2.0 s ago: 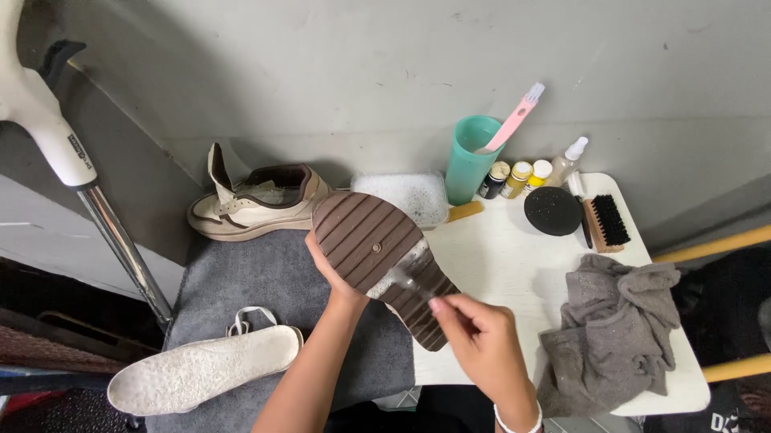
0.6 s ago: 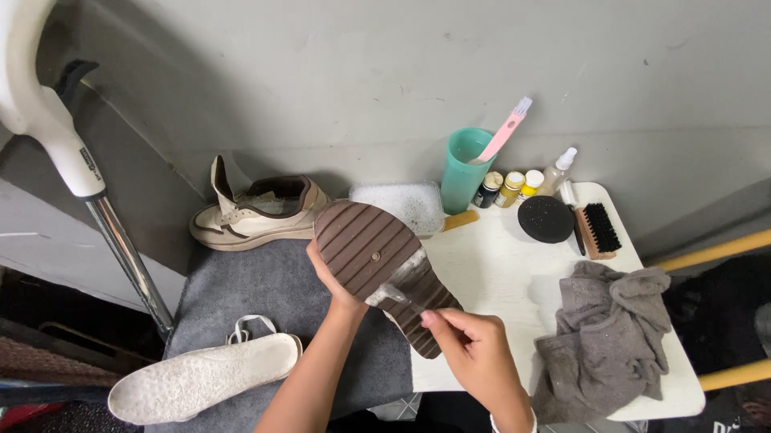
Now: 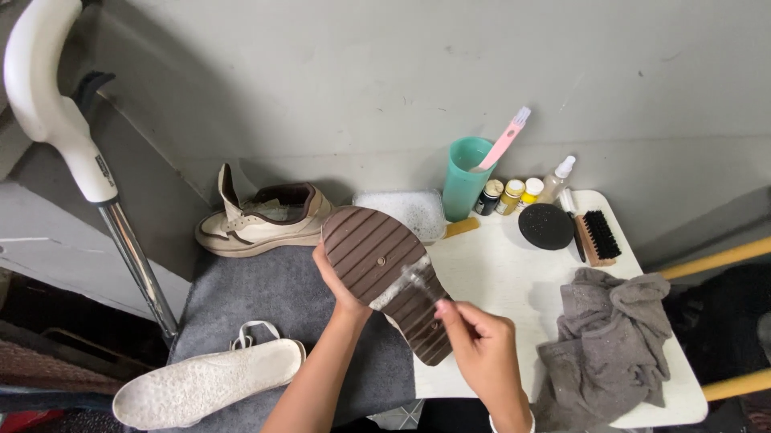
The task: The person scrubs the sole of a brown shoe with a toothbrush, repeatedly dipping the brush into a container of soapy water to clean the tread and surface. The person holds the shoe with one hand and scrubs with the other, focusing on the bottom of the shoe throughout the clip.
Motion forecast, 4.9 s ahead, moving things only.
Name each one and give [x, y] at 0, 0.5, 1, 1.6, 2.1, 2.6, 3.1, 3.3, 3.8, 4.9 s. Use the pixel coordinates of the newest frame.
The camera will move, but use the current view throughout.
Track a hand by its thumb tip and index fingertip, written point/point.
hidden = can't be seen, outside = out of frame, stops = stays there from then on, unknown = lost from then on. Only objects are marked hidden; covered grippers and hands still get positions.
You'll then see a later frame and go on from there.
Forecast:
clear gray toothbrush: [432, 300] [429, 306] [421, 311] [434, 301] [433, 302] [422, 310] [438, 295] [428, 304] [448, 289] [444, 291]
right hand: [442, 312]/[431, 323] [436, 319]/[426, 322] [430, 321]/[421, 333] [442, 313]/[432, 324] [439, 317]/[428, 324] [429, 325]/[419, 328] [445, 313]/[435, 314] [433, 318]/[424, 318] [456, 306]/[446, 306] [452, 306]/[443, 314]

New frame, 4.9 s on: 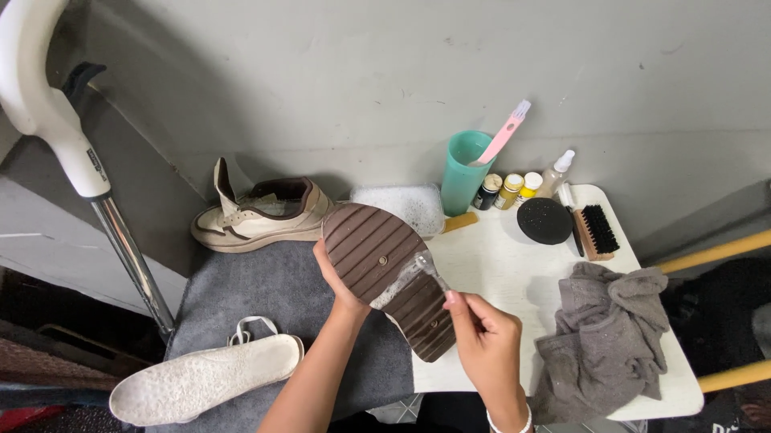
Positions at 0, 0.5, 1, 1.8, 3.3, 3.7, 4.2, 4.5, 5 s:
clear gray toothbrush: [442, 286] [433, 297] [431, 298] [425, 299] [433, 293] [430, 293] [419, 304] [419, 302] [435, 288]
left hand: [327, 232]/[353, 241] [333, 229]/[344, 252] [329, 232]/[348, 248] [330, 231]/[345, 251] stops
right hand: [450, 301]/[441, 309] [438, 310]/[430, 315] [437, 311]/[428, 315] [431, 313]/[423, 324] [439, 309]/[430, 318] [440, 308]/[431, 317] [425, 319]/[417, 323] [426, 318]/[418, 320] [445, 301]/[442, 317]

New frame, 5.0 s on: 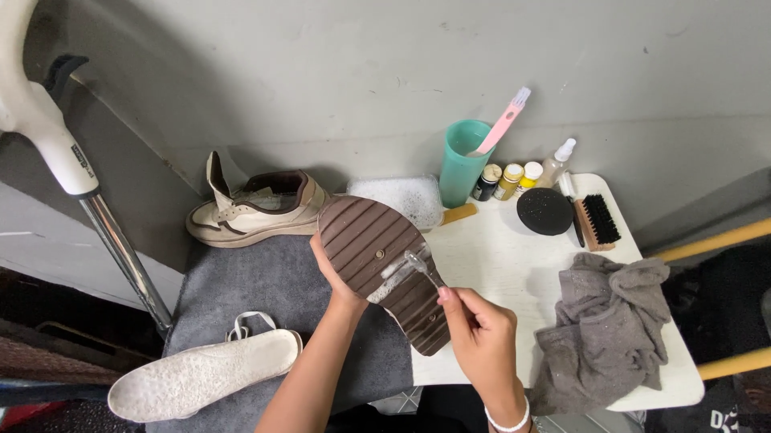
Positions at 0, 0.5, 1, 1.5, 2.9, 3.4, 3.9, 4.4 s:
clear gray toothbrush: [434, 283] [428, 291] [417, 300] [427, 288] [424, 295] [426, 296] [415, 299] [433, 285]
right hand: [444, 296]/[440, 311] [433, 305]/[426, 306] [424, 313]/[416, 314] [434, 301]/[429, 315] [431, 306]/[424, 308] [431, 309]/[424, 311] [420, 311]/[415, 317] [438, 300]/[431, 305]

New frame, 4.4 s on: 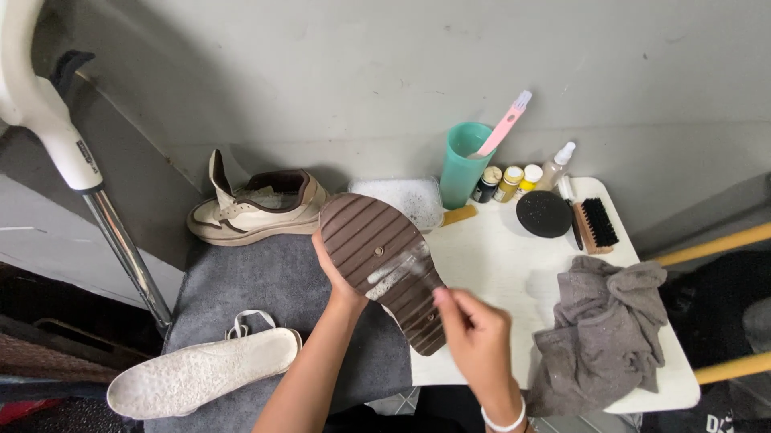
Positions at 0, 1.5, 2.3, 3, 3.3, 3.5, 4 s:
clear gray toothbrush: [432, 285] [456, 276] [452, 280] [447, 281] [443, 285] [448, 280] [443, 286]
right hand: [437, 300]/[430, 305] [462, 289]/[463, 315] [460, 293]/[455, 310] [454, 295]/[453, 320] [449, 300]/[443, 320] [456, 294]/[456, 318] [449, 301]/[443, 314]

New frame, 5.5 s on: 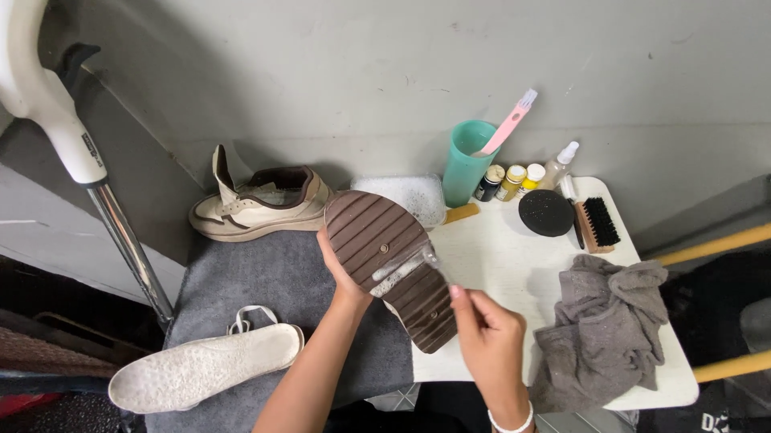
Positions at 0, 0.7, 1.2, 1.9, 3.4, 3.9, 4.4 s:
clear gray toothbrush: [447, 280] [419, 299] [443, 283] [443, 286] [445, 279] [420, 296] [452, 273]
right hand: [452, 298]/[444, 310] [427, 313]/[428, 332] [449, 299]/[442, 308] [448, 299]/[443, 307] [451, 292]/[448, 312] [426, 311]/[427, 331] [457, 288]/[462, 315]

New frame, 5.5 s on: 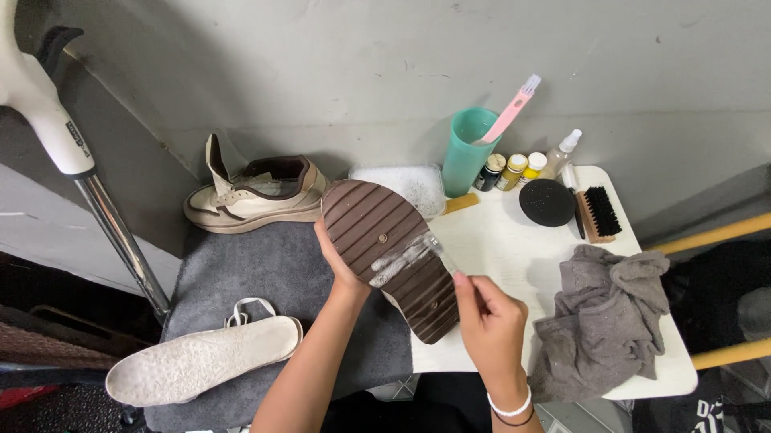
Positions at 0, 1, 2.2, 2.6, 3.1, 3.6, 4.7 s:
clear gray toothbrush: [451, 266] [441, 272] [450, 267] [434, 278] [445, 268] [419, 288] [437, 277]
right hand: [457, 282]/[458, 304] [446, 287]/[445, 310] [456, 279]/[464, 311] [439, 294]/[439, 317] [451, 284]/[446, 299] [426, 302]/[435, 326] [443, 291]/[440, 307]

